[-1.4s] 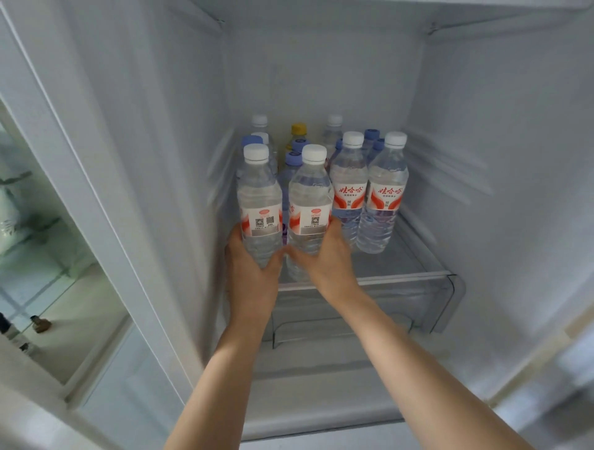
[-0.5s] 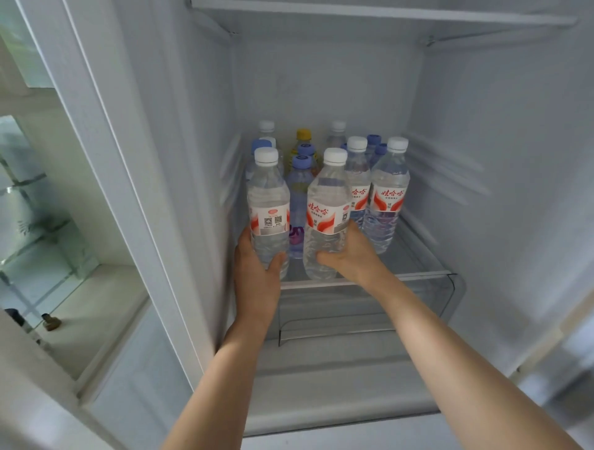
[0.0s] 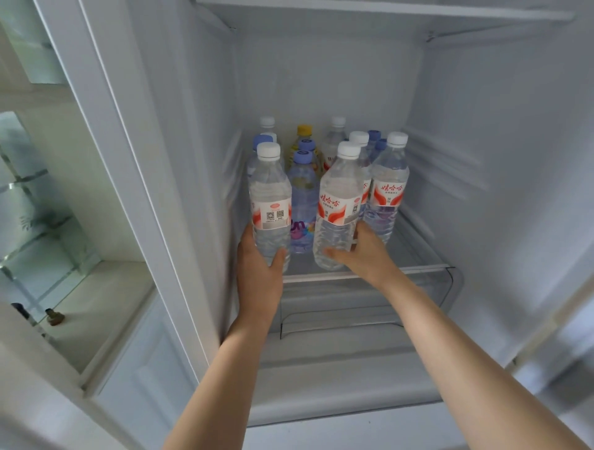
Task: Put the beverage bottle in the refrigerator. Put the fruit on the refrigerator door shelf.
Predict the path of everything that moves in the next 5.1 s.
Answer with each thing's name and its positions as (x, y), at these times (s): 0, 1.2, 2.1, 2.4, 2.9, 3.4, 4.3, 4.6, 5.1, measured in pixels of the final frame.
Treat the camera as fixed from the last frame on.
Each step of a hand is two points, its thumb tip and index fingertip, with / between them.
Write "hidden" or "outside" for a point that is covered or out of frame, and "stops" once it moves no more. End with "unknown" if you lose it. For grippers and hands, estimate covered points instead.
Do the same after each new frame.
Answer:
left hand: (283, 248)/(256, 219) outside unknown
right hand: (322, 249)/(326, 227) outside unknown

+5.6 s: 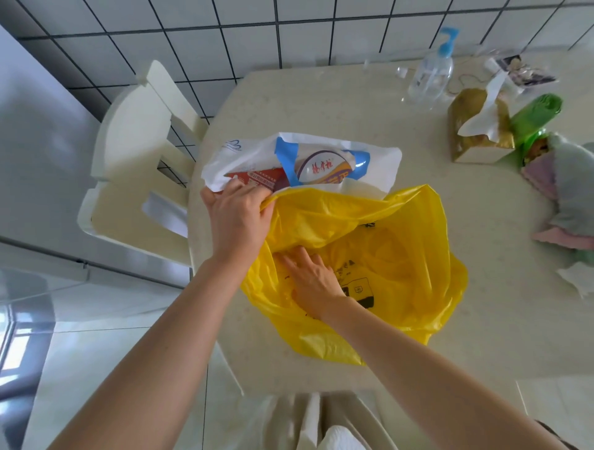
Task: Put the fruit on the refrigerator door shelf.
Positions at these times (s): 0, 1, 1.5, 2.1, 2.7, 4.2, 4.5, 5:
yellow pear: (303, 282) (347, 313) outside outside outside outside outside outside
greenish yellow pear: hidden (375, 331) outside outside outside outside outside outside
white shopping bag with blue handles: (302, 167) (289, 202) stops
left hand: (272, 197)/(266, 199) (315, 311)/(316, 278) outside outside outside outside outside outside
right hand: (297, 285)/(277, 253) (347, 336)/(348, 288) outside outside outside outside outside outside

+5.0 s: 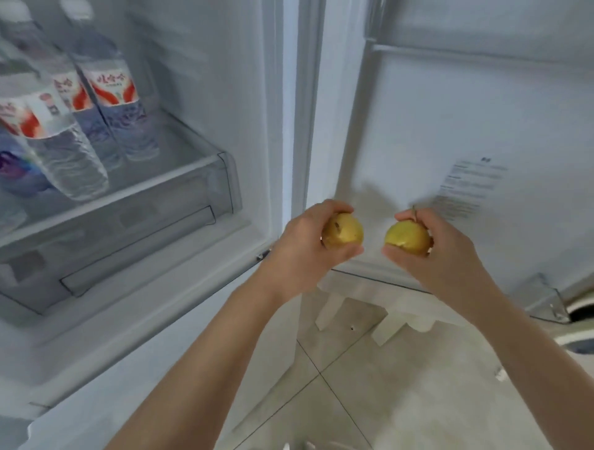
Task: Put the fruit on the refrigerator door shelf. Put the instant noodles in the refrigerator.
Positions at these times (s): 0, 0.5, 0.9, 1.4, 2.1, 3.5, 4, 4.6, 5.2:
yellow pear: (343, 232) (361, 258) (345, 276) (355, 271) (368, 279) hidden hidden hidden hidden
greenish yellow pear: (407, 239) (385, 261) (381, 266) (388, 268) (402, 278) hidden hidden hidden hidden
left hand: (363, 247)/(355, 212) (354, 262)/(370, 242) (358, 279)/(351, 268) (363, 259)/(366, 240) (411, 357)/(425, 363) outside (589, 282)/(582, 284) (520, 215)/(514, 216) (440, 164)/(437, 162)
right hand: (383, 247)/(395, 218) (373, 277)/(374, 251) (370, 276)/(374, 259) (388, 259)/(393, 238) (475, 380)/(467, 364) outside outside (540, 214)/(532, 217) (471, 167)/(465, 170)

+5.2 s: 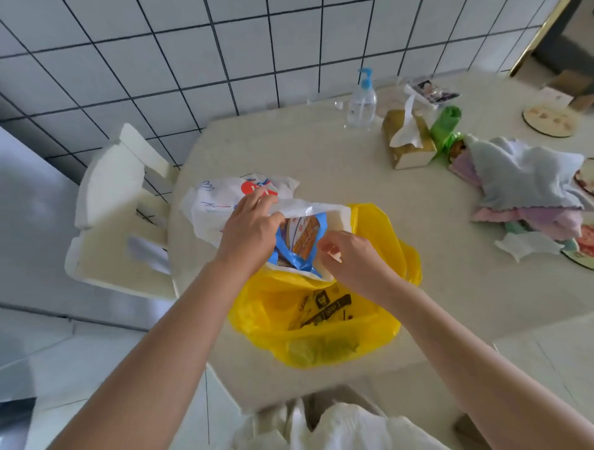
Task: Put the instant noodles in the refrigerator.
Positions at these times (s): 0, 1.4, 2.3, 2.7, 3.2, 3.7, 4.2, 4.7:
white shopping bag with blue handles: (274, 223) (264, 226) (267, 227) (265, 222) (267, 221) (251, 202) (248, 211) (248, 211)
purple instant noodle bowl: (300, 237) (270, 246) (275, 246) (288, 232) (289, 210) (308, 196) (325, 196) (317, 187)
left hand: (265, 224)/(275, 216) (267, 147)/(258, 159) (261, 145)/(259, 152) (253, 138)/(246, 152) (257, 144)/(255, 145) (267, 183)/(268, 181) (259, 215)/(235, 181) (251, 220)/(227, 196)
right hand: (321, 248)/(319, 247) (275, 241)/(252, 225) (292, 245)/(261, 217) (299, 251)/(281, 193) (293, 225)/(295, 168) (315, 201)/(290, 149) (334, 195)/(302, 154) (329, 182)/(297, 140)

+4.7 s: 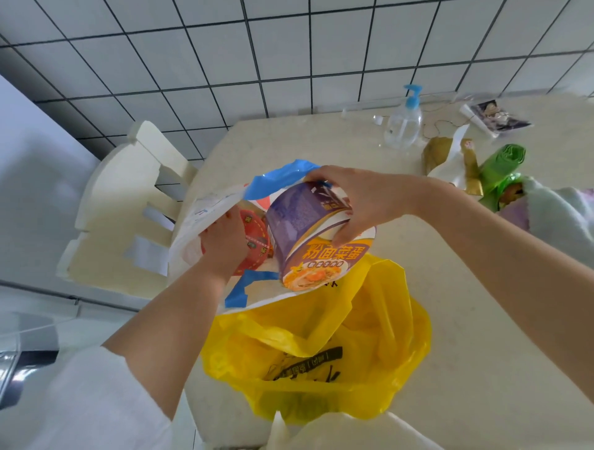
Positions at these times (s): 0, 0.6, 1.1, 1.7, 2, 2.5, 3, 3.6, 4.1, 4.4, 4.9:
red instant noodle cup: (243, 239) (250, 244) (237, 262) (198, 302) (149, 422) outside outside outside outside outside outside
purple instant noodle bowl: (318, 235) (303, 242) (307, 241) (311, 286) (289, 397) outside outside outside outside outside outside
left hand: (249, 247)/(228, 217) (251, 247)/(241, 226) (256, 270)/(245, 233) (214, 339)/(148, 286) (175, 444)/(63, 392) outside outside outside outside outside outside
right hand: (327, 239)/(302, 180) (311, 248)/(287, 185) (314, 247)/(289, 181) (324, 315)/(288, 224) (296, 424)/(259, 313) outside outside outside outside outside outside

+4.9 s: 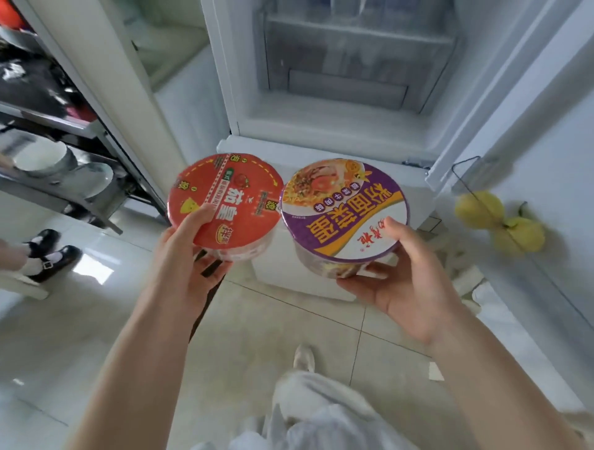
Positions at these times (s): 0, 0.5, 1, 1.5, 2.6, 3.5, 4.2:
red instant noodle cup: (227, 204) (258, 72) outside outside outside outside outside
purple instant noodle bowl: (343, 215) (367, 75) outside outside outside outside outside
left hand: (216, 209)/(206, 214) (238, 60)/(233, 66) outside outside unknown
right hand: (379, 225)/(357, 231) (403, 71)/(380, 95) outside outside outside outside outside

